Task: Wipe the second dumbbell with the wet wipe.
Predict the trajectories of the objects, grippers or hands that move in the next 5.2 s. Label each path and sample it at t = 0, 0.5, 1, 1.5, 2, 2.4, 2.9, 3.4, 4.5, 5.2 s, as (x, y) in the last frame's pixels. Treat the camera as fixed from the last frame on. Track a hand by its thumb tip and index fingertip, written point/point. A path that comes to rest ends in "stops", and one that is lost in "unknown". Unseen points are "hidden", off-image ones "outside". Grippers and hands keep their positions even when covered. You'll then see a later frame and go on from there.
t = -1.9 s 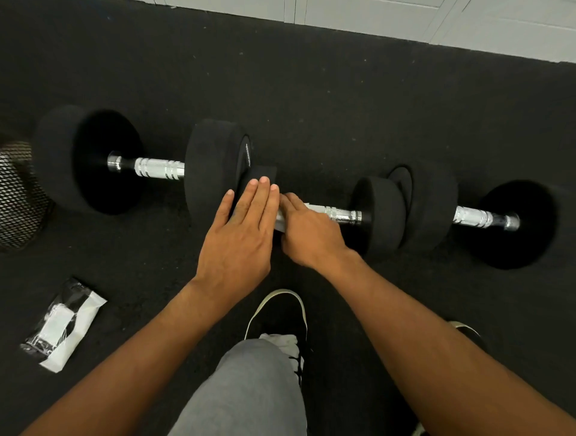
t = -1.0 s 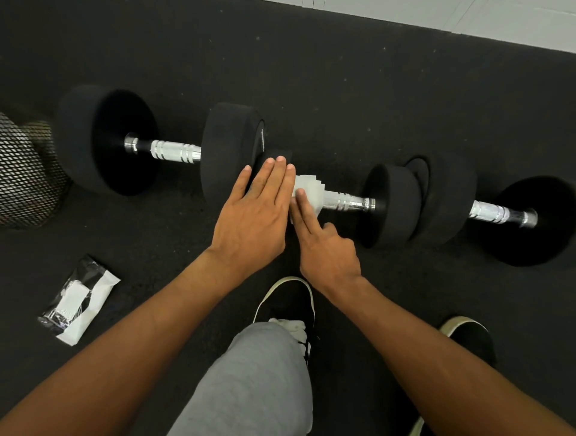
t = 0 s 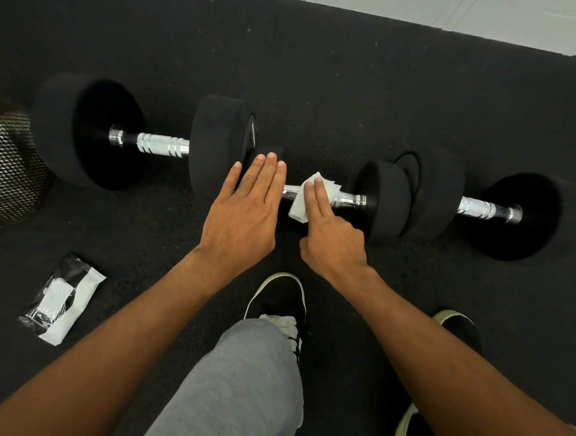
white wet wipe: (312, 195) (325, 195) (299, 201) (321, 193) (323, 195) (319, 194) (319, 196) (334, 190) (334, 191) (337, 200)
left hand: (269, 210)/(276, 161) (269, 210)/(277, 161) (270, 212)/(276, 162) (270, 211)/(277, 160) (270, 211)/(277, 160) (269, 209)/(277, 157) (269, 211)/(278, 159) (309, 219)/(321, 181) (322, 222)/(330, 192) (338, 193)/(351, 185)
right hand: (306, 236)/(311, 181) (313, 245)/(318, 191) (296, 221)/(301, 172) (307, 254)/(310, 196) (313, 256)/(316, 202) (306, 251)/(308, 198) (304, 249)/(314, 200) (302, 246)/(321, 192) (381, 254)/(399, 199) (377, 257)/(400, 200)

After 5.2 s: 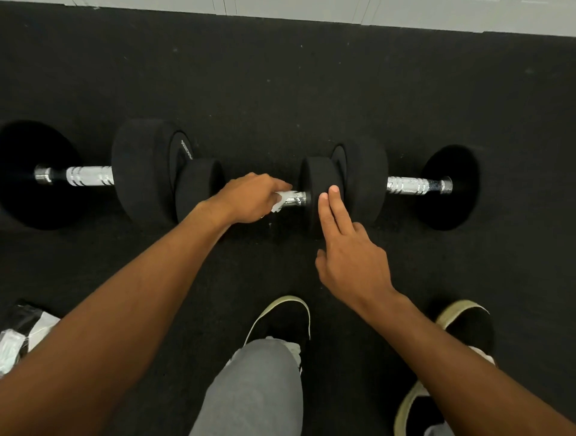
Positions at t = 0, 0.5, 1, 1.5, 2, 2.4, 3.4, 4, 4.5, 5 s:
white wet wipe: (280, 200) (289, 192) (269, 193) (290, 206) (279, 188) (287, 197) (287, 192) (297, 200) (296, 199) (280, 198)
left hand: (278, 193)/(292, 183) (270, 210)/(281, 185) (263, 224)/(274, 195) (287, 191)/(287, 185) (278, 212)/(285, 190) (284, 208)/(290, 191) (280, 209)/(289, 193) (296, 183)/(296, 180) (288, 208)/(292, 190) (270, 209)/(276, 190)

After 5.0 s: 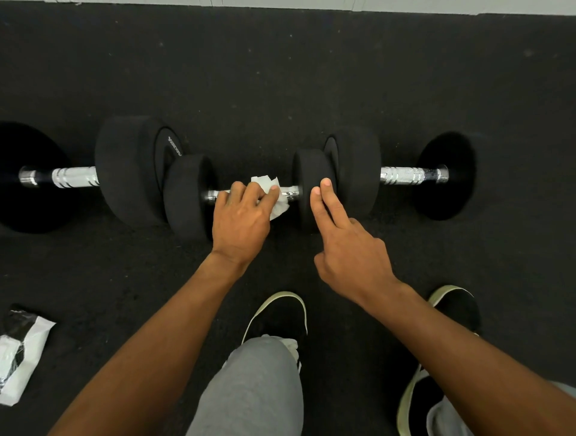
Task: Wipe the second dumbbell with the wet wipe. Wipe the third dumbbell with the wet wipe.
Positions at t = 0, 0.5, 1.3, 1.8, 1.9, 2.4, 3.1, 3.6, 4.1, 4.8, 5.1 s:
white wet wipe: (272, 193) (273, 193) (276, 183) (335, 155) (345, 158) (404, 168) (407, 183) (427, 185) (421, 179) (378, 168) (379, 166)
left hand: (262, 205)/(268, 185) (265, 204)/(270, 184) (262, 175)/(277, 175) (310, 137)/(339, 146) (306, 108)/(355, 148) (372, 169)/(380, 162) (399, 179)/(396, 164) (419, 192)/(438, 150) (393, 206)/(408, 150) (377, 193)/(382, 126) (373, 194)/(378, 135)
right hand: (318, 251)/(319, 184) (319, 250)/(319, 184) (318, 212)/(312, 177) (359, 157)/(351, 151) (376, 156)/(369, 154) (435, 183)/(430, 173) (415, 187)/(414, 181) (429, 191)/(421, 178) (422, 182)/(419, 174) (381, 187)/(376, 170) (375, 193)/(376, 165)

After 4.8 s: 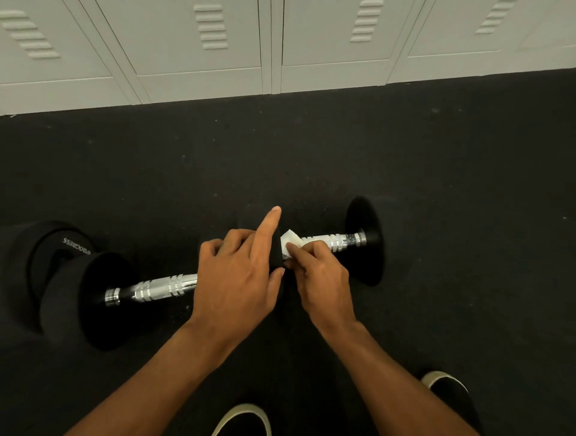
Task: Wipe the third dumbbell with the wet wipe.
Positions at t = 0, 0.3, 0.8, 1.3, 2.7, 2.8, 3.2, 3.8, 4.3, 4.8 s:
white wet wipe: (291, 242) (292, 240) (297, 244) (292, 235) (298, 234) (294, 233) (307, 249) (306, 236) (321, 241) (312, 234)
right hand: (295, 262)/(290, 244) (292, 268)/(289, 238) (302, 272)/(297, 237) (294, 260)/(287, 229) (299, 241)/(297, 228) (290, 251)/(287, 230) (312, 281)/(303, 245) (307, 241)/(301, 218) (321, 255)/(313, 228) (317, 240)/(312, 226)

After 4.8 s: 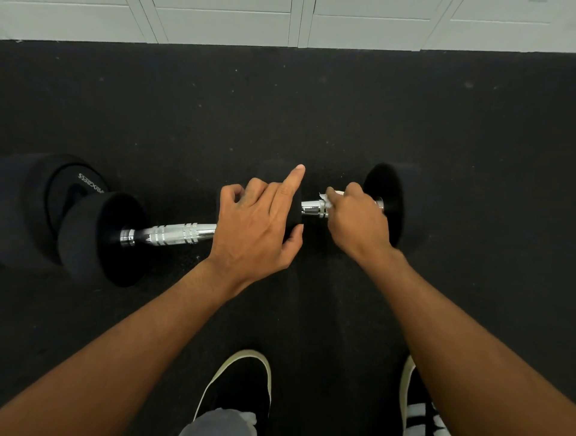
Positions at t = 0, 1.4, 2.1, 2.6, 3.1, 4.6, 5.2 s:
white wet wipe: (329, 198) (364, 203) (358, 189) (372, 166) (375, 181) (365, 203) (360, 197)
left hand: (299, 222)/(286, 163) (355, 229)/(338, 179) (355, 199)/(354, 196) (350, 183)/(355, 186) (347, 191)/(354, 184) (355, 229)/(353, 213) (350, 215)/(351, 203)
right hand: (334, 203)/(330, 190) (382, 209)/(385, 174) (407, 193)/(410, 168) (412, 243)/(427, 192) (407, 245)/(426, 191) (408, 250)/(424, 194) (412, 252)/(424, 195)

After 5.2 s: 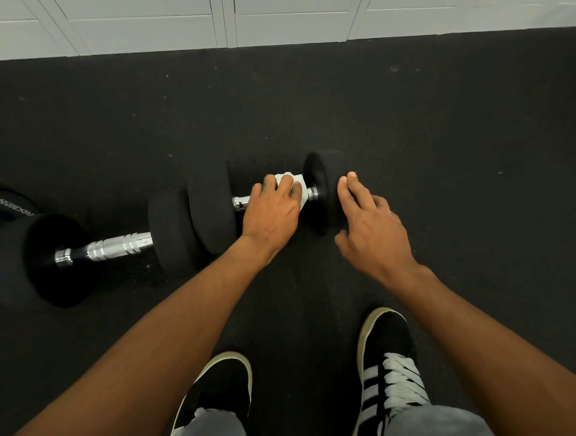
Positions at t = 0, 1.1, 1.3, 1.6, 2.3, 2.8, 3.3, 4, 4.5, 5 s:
white wet wipe: (293, 185) (299, 189) (294, 199) (297, 192) (305, 192) (301, 187) (310, 194) (300, 184) (302, 188) (313, 193)
left hand: (285, 203)/(288, 191) (291, 215)/(296, 202) (288, 226)/(295, 208) (291, 217)/(299, 198) (290, 202)/(296, 190) (295, 214)/(303, 194) (294, 203)/(293, 195) (297, 208)/(298, 198) (302, 213)/(302, 201) (299, 199)/(297, 192)

